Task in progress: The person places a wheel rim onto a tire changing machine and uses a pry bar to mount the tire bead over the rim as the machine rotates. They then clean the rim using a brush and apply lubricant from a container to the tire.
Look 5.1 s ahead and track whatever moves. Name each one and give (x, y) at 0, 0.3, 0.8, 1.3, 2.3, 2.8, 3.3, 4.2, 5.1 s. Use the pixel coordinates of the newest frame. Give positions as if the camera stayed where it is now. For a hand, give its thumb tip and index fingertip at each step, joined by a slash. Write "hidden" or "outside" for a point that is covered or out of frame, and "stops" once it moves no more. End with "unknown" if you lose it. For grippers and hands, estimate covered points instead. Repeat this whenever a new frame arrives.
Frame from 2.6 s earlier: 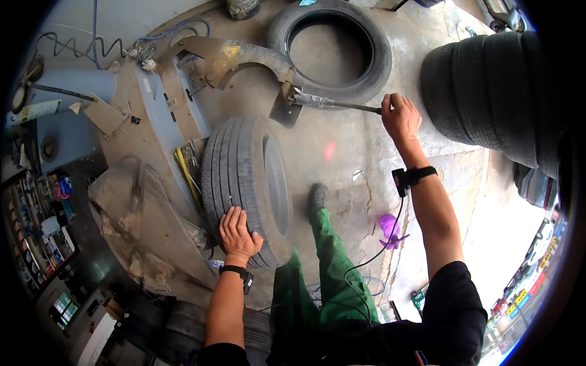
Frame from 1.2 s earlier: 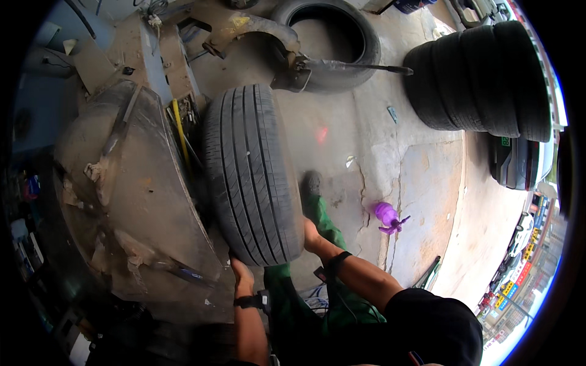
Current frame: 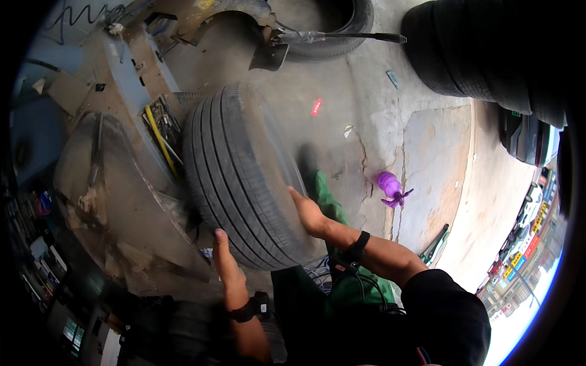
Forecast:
car wheel with tire and silver alloy rim: (249, 178) (260, 170) (254, 150) (252, 131) (234, 146) (223, 148) (222, 146) (255, 149) (226, 147)
bead breaker arm with blade and long handle: (277, 37) (277, 37) (277, 37) (277, 36) (257, 44) (267, 42) (270, 41) (301, 10) (275, 34)
left hand: (217, 230)/(220, 222) (224, 218)/(218, 212) (206, 188)/(190, 191) (226, 145)/(213, 120) (231, 150)/(216, 126) (248, 144)/(230, 121) (263, 139)/(240, 117) (285, 119)/(253, 104) (267, 137)/(243, 115)
right hand: (289, 187)/(288, 200) (287, 171)/(282, 175) (284, 175)/(283, 177) (397, 13)/(389, 15) outside outside outside outside outside

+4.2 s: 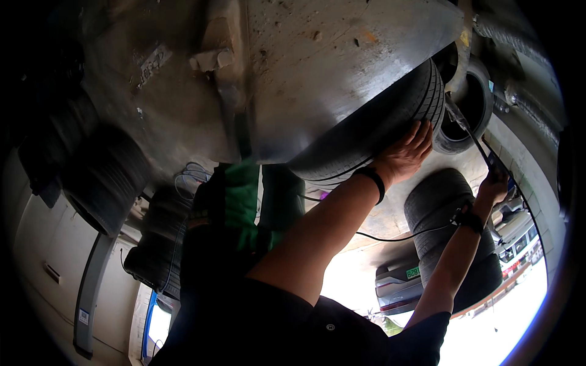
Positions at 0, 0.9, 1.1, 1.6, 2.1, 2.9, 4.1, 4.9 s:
car wheel with tire and silver alloy rim: (380, 128) (391, 113) (405, 124) (397, 144) (398, 144) (397, 143) (393, 144) (353, 151)
bead breaker arm with blade and long handle: (452, 102) (438, 93) (438, 88) (442, 88) (439, 88) (434, 85) (440, 98) (441, 99)
left hand: (419, 158)/(428, 133) (408, 150)/(420, 127) (398, 142)/(415, 121) (392, 136)/(414, 119) (395, 136)/(416, 118) (394, 134)/(414, 115) (391, 132)/(412, 117) (315, 198)/(329, 181)
right hand: (500, 168)/(500, 167) (502, 162)/(500, 156) (507, 156)/(502, 150) (510, 159)/(505, 148) (506, 158)/(502, 146) (507, 158)/(502, 146) (500, 169)/(496, 161) (369, 144)/(380, 125)

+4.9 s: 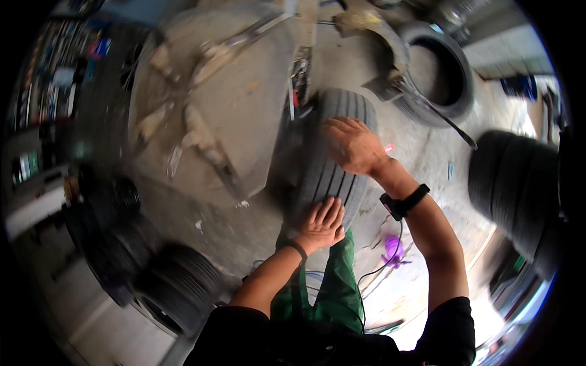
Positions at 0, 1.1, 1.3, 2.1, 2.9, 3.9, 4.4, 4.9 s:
car wheel with tire and silver alloy rim: (334, 165) (303, 239) (312, 239) (298, 263) (99, 219) (126, 108) (135, 120) (148, 115)
left hand: (341, 227)/(342, 205) (319, 256)/(316, 250) (335, 267)/(329, 259) (353, 283)/(348, 279) (193, 252)/(208, 240) (165, 191)/(172, 218) (142, 256)/(146, 248) (170, 299)/(171, 297)
right hand: (329, 148)/(324, 129) (322, 197)/(326, 182) (338, 213)/(342, 191) (314, 274)/(318, 263) (106, 303)/(86, 279) (178, 45)/(186, 29) (202, 139)/(210, 101) (207, 121)/(225, 92)

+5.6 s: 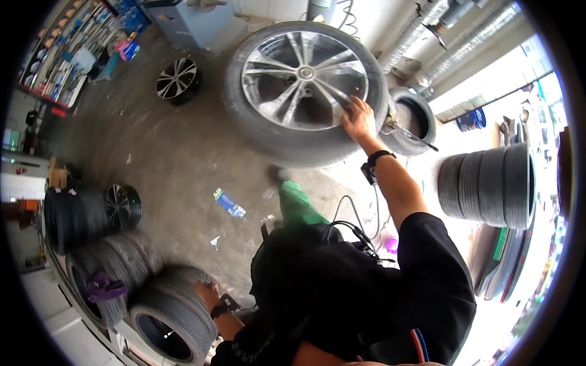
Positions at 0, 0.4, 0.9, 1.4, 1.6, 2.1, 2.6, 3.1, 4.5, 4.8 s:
car wheel with tire and silver alloy rim: (305, 90) (311, 91) (313, 92) (314, 93) (313, 91) (312, 90) (317, 92) (331, 92) (334, 93) (328, 93)
left hand: (198, 281)/(200, 281) (186, 270)/(191, 276) (206, 273)/(203, 275) (202, 264)/(203, 264) (200, 263)/(204, 262) (197, 249)/(202, 250) (212, 215)/(212, 215) (294, 164)/(285, 154) (357, 148)/(353, 122) (359, 156)/(356, 127)

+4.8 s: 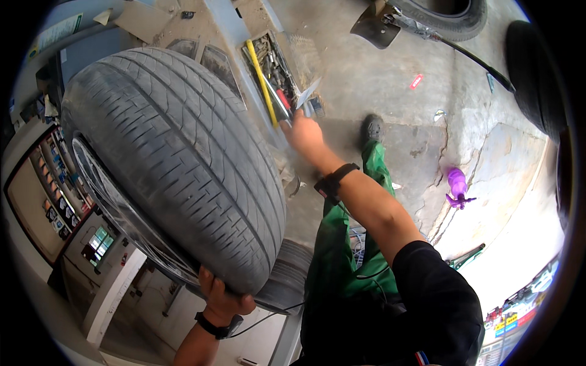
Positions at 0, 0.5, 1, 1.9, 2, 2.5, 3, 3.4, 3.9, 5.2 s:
car wheel with tire and silver alloy rim: (174, 169) (176, 168) (174, 168) (174, 164) (173, 165) (173, 166) (167, 169) (139, 182) (153, 222) (164, 149)
yellow and steel pry bars: (265, 82) (265, 82) (265, 82) (256, 86) (255, 99) (251, 88) (264, 79) hidden hidden hidden
small red-handled tool: (284, 100) (274, 98) (277, 91) (276, 102) (273, 110) (273, 103) (286, 92) hidden hidden hidden
left hand: (249, 299)/(217, 275) (247, 302)/(237, 276) (245, 299)/(234, 276) (260, 308)/(229, 279) (259, 308)/(230, 280) (251, 300)/(234, 274) (264, 301)/(235, 281) (261, 281)/(242, 262) (273, 262)/(246, 248) (240, 256)/(224, 238)
right hand: (284, 124)/(297, 120) (274, 128)/(282, 125) (272, 114)/(284, 104) (273, 127)/(283, 111) (272, 135)/(282, 112) (270, 130)/(280, 108) (282, 119)/(290, 95) (302, 100)/(303, 92) (209, 220)/(203, 217) (199, 59)/(212, 25)

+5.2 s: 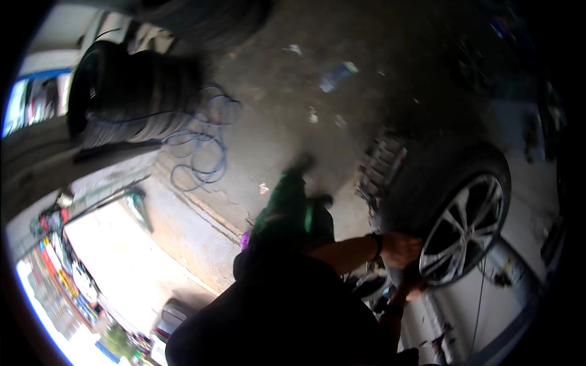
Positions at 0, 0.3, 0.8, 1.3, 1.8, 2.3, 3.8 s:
car wheel with tire and silver alloy rim: (449, 218) (445, 214) (455, 218) (455, 228) (457, 222) stops
left hand: (403, 264)/(411, 254) (410, 262)/(418, 251) (402, 252)/(411, 245) (452, 170)/(461, 152) (456, 155)/(466, 136) (451, 149)/(462, 129) (489, 179)/(498, 170)
right hand: (426, 277)/(424, 281) (430, 270)/(430, 275) (423, 269)/(423, 273) (412, 272)/(412, 276) (407, 275)/(409, 278) (407, 272)/(408, 275) (393, 279)/(392, 280)

